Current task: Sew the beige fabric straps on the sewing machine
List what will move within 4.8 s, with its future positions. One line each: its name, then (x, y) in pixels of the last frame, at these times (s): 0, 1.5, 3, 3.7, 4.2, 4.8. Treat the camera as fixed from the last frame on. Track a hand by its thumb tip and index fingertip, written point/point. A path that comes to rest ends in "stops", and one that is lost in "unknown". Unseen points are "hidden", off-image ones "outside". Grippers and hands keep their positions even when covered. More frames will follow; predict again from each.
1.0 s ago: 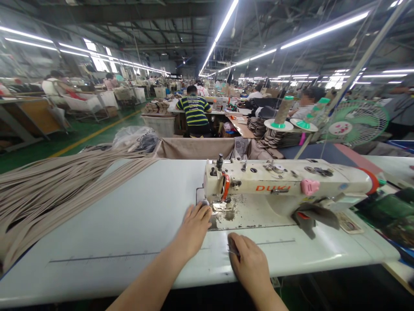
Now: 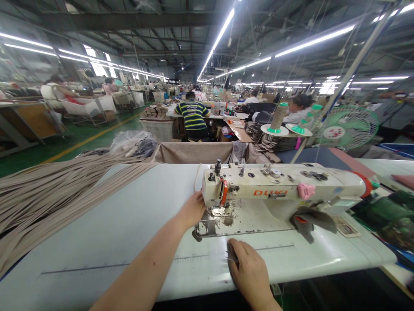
beige fabric strap: hidden (189, 207) hidden (211, 259) stops
dark metal thread snips: (232, 254) (232, 255) hidden outside outside outside
right hand: (237, 255)/(229, 242) (236, 256)/(229, 246) outside outside outside outside

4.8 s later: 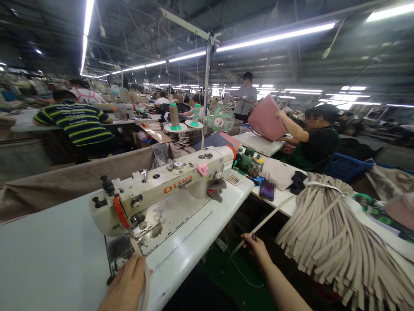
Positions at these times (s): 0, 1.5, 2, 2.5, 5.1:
beige fabric strap: (146, 283) (148, 275) (141, 258) (135, 242) (115, 213)
beige fabric strap: (265, 219) (185, 244) hidden hidden (139, 253)
dark metal thread snips: (254, 237) hidden hidden hidden (152, 259)
left hand: (142, 275)/(148, 259) (131, 277)/(144, 253) unknown
right hand: (245, 232)/(244, 235) (194, 261)/(195, 262) unknown

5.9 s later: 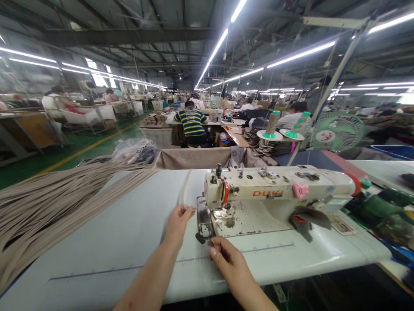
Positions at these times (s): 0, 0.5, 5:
beige fabric strap: (183, 190) (169, 203) hidden
dark metal thread snips: (214, 245) (197, 239) hidden
left hand: (193, 205)/(191, 209) (179, 237)/(177, 236) unknown
right hand: (211, 246)/(208, 244) (197, 233)/(192, 245) unknown

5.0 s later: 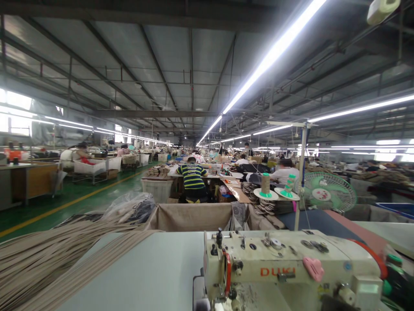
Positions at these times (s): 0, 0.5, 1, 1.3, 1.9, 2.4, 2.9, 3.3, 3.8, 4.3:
beige fabric strap: hidden hidden outside outside (211, 310) (205, 293) (194, 252) (188, 260) (182, 276) (183, 298)

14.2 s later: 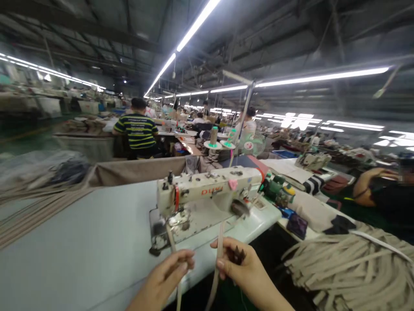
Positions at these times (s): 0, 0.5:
beige fabric strap: (218, 263) (185, 304)
dark metal thread snips: (239, 255) (220, 246)
right hand: (217, 259)/(213, 246) (203, 244)/(199, 243)

